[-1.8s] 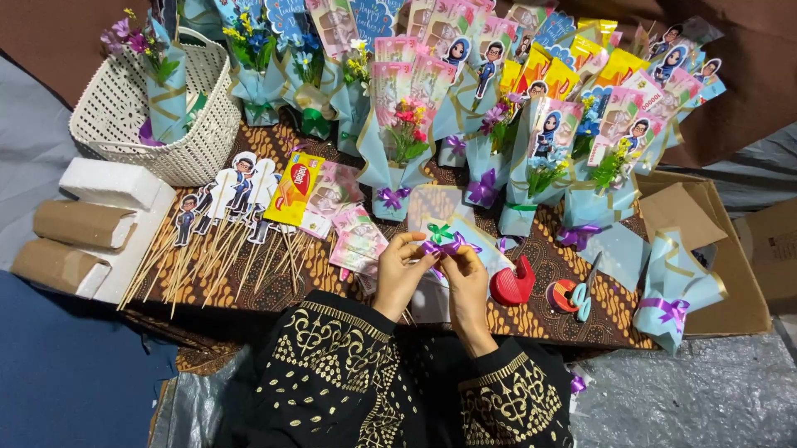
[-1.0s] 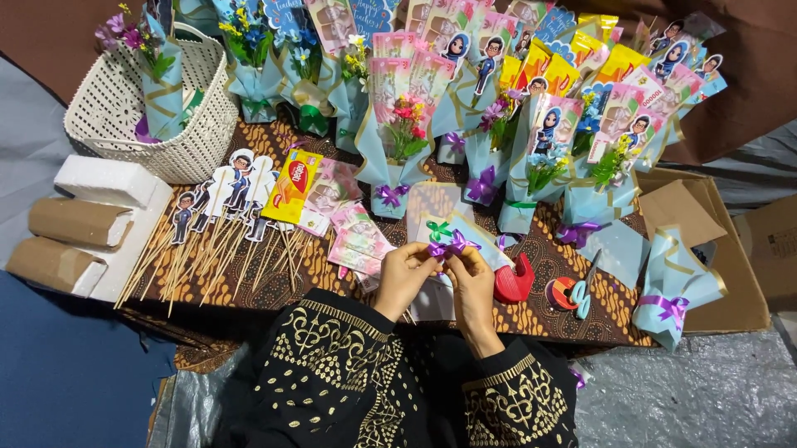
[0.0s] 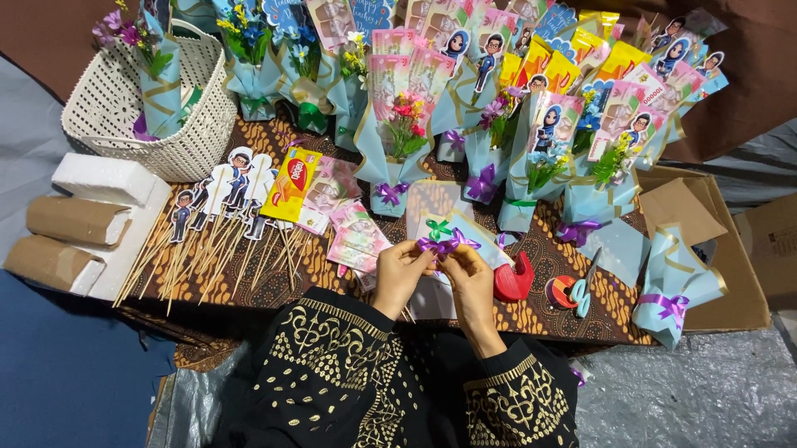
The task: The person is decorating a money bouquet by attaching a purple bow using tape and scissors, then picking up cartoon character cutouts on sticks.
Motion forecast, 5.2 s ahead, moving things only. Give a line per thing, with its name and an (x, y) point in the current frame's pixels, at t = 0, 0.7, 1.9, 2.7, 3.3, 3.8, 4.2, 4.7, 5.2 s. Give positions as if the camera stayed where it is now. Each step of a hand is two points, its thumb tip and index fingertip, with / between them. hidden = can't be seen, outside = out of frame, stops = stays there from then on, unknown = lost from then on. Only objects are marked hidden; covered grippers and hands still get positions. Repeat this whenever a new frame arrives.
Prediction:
purple ribbon bow: (440, 246) (438, 249) (440, 254) (441, 254) (441, 251) (440, 252) (432, 249) (442, 251) (452, 265)
red tape dispenser: (513, 280) (513, 280) (513, 280) (513, 280) (513, 280) (513, 280) (513, 280) (509, 279) (515, 258)
left hand: (431, 255)/(431, 251) (430, 257)/(430, 254) (430, 259)/(431, 256) (433, 264)/(433, 260) (429, 257)/(430, 252) (431, 256)/(431, 250) (421, 248)/(420, 241) (435, 256)/(434, 248) (458, 275)/(456, 267)
right hand: (439, 257)/(444, 245) (443, 253)/(444, 245) (460, 248)/(457, 236) (453, 249)/(456, 236) (461, 247)/(456, 235) (492, 246)/(493, 232) (541, 288)/(536, 284) (514, 268)/(528, 268) (538, 259)/(545, 247)

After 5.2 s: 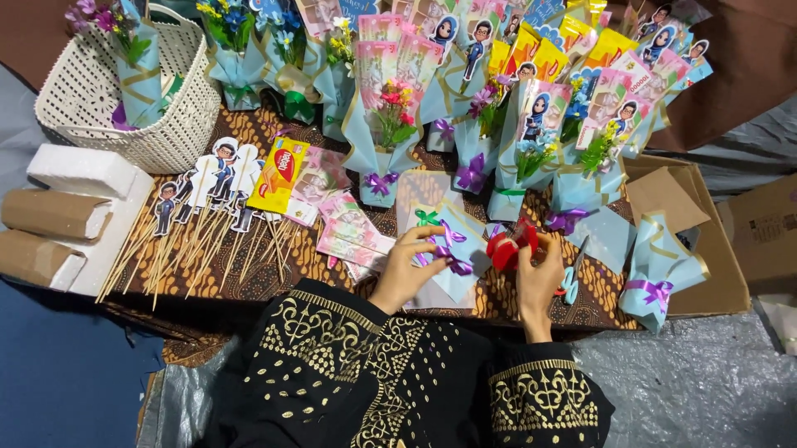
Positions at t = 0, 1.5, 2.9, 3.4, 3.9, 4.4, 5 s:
purple ribbon bow: (443, 255) (439, 274) (429, 272) (434, 271) (440, 274) (441, 280) (445, 278)
red tape dispenser: (509, 248) (450, 250) (444, 248) (448, 248) (450, 249) (453, 254) (456, 258)
left hand: (449, 265)/(447, 257) (439, 265)/(438, 265) (428, 265)/(428, 264) (434, 265)/(433, 265) (447, 263)/(445, 261) (450, 269)/(449, 262) (455, 272)/(454, 265)
right hand: (528, 247)/(535, 235) (468, 244)/(462, 235) (476, 249)/(477, 248) (498, 246)/(495, 246) (497, 246)/(496, 245) (490, 243)/(488, 246) (490, 243)/(489, 245)

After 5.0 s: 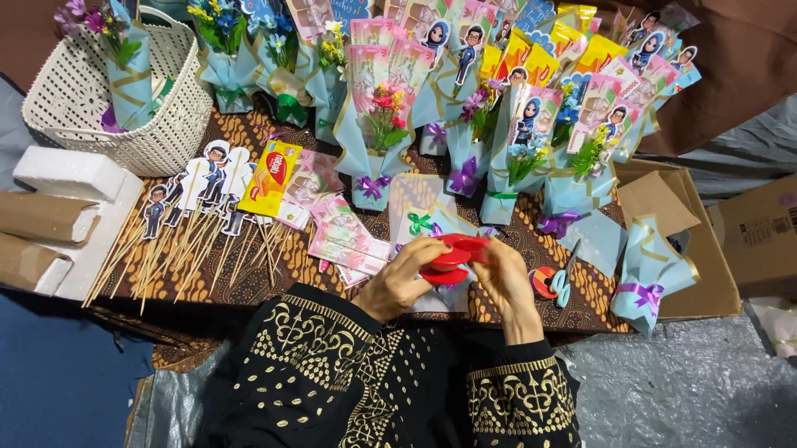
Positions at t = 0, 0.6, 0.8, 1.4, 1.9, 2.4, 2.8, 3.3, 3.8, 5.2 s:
purple ribbon bow: (443, 278) (447, 275) (445, 272) (431, 245) (433, 243) (434, 244) (436, 264) (437, 266) (445, 289) (448, 296)
red tape dispenser: (453, 258) (450, 244) (458, 248) (466, 260) (479, 288) (491, 284) (503, 269) stops
left hand: (452, 273)/(451, 265) (452, 270)/(453, 267) (451, 279)/(450, 269) (433, 251)/(434, 249) (432, 251)/(426, 254) (430, 251)/(424, 254) (434, 268)/(428, 269) (432, 273)/(427, 266) (444, 281)/(446, 280) (446, 286)/(448, 287)
right hand: (487, 243)/(486, 246) (479, 257)/(509, 216) (485, 256)/(516, 217) (491, 251)/(512, 230) (491, 271)/(507, 243) (514, 264)/(524, 243) (467, 265)/(463, 263) (452, 264)/(456, 266) (466, 276)/(471, 282) (449, 293)/(458, 292)

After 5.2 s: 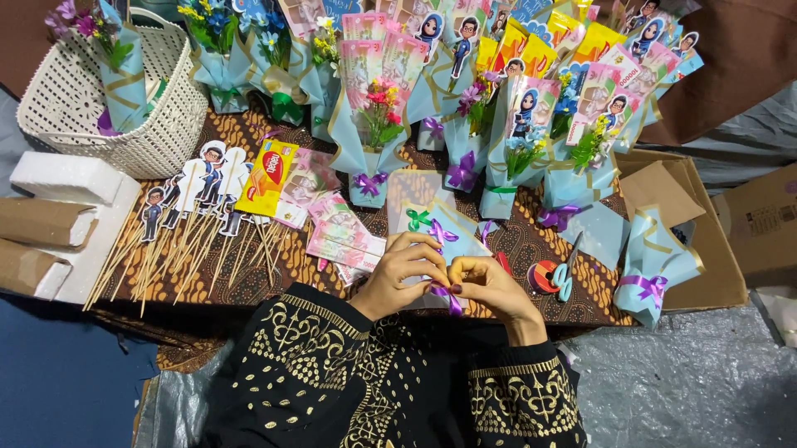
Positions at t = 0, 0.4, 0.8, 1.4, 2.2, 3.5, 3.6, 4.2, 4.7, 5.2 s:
purple ribbon bow: (446, 294) (444, 293) (442, 280) (425, 258) (428, 267) (437, 257) (435, 252) (433, 244) stops
left hand: (444, 284)/(445, 284) (441, 281)/(444, 283) (440, 274)/(439, 273) (431, 265)/(431, 265) (441, 273)/(440, 270) (437, 261)/(436, 257) (440, 256)/(438, 254) (433, 249)/(429, 248) (430, 241)/(427, 248) (429, 245)/(425, 253)
right hand: (447, 290)/(456, 289) (447, 293)/(453, 288) (441, 287)/(442, 273) (442, 277)/(447, 258) (441, 280)/(447, 277) (447, 268)/(448, 262) (444, 265)/(444, 257) (432, 259)/(439, 257) (425, 264)/(438, 257) (433, 264)/(437, 255)

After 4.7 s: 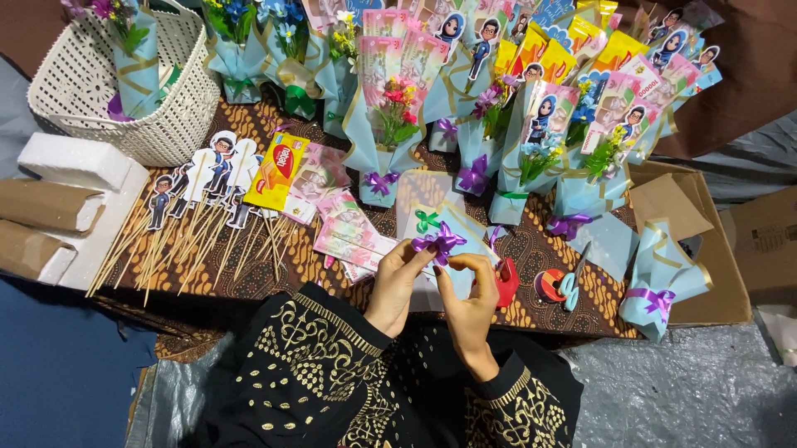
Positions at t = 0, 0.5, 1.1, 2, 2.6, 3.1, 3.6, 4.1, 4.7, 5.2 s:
purple ribbon bow: (441, 245) (440, 245) (441, 249) (442, 273) (437, 279) (419, 284) (433, 260) (441, 261) (442, 261) (434, 261)
left hand: (441, 244)/(437, 250) (439, 247)/(434, 255) (439, 252)/(436, 250) (445, 272)/(442, 273) (440, 278)/(441, 277) (424, 289)/(421, 284) (444, 271)/(442, 259) (443, 275)/(442, 263) (434, 266)/(435, 260) (427, 262)/(427, 256)
right hand: (434, 266)/(448, 261) (442, 267)/(447, 258) (450, 266)/(465, 245) (462, 280)/(454, 281) (462, 286)/(454, 279) (441, 313)/(442, 300) (472, 285)/(456, 263) (449, 269)/(452, 263) (490, 257)/(476, 244) (580, 288)/(580, 283)

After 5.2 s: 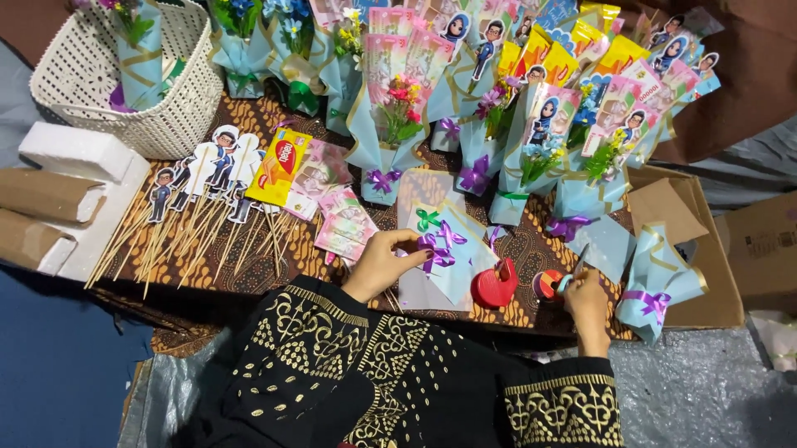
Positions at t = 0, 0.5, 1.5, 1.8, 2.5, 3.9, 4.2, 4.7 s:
purple ribbon bow: (436, 256) (424, 254) (406, 254) (406, 255) (406, 257) (422, 258) (436, 263) (440, 264)
scissors with light blue handles: (574, 274) (567, 281) (460, 286) (457, 288) (458, 288) (528, 264) (536, 271) (538, 274)
left hand: (428, 257)/(429, 251) (412, 258)/(414, 251) (392, 261)/(396, 257) (392, 263)/(395, 259) (392, 264)/(396, 260) (414, 262)/(413, 256) (432, 267)/(431, 260) (438, 271)/(435, 265)
right hand: (576, 285)/(577, 280) (569, 302)/(581, 285) (485, 313)/(471, 285) (482, 313)/(469, 285) (484, 313)/(470, 287) (536, 291)/(541, 266) (550, 295)/(556, 274) (450, 269)/(450, 260)

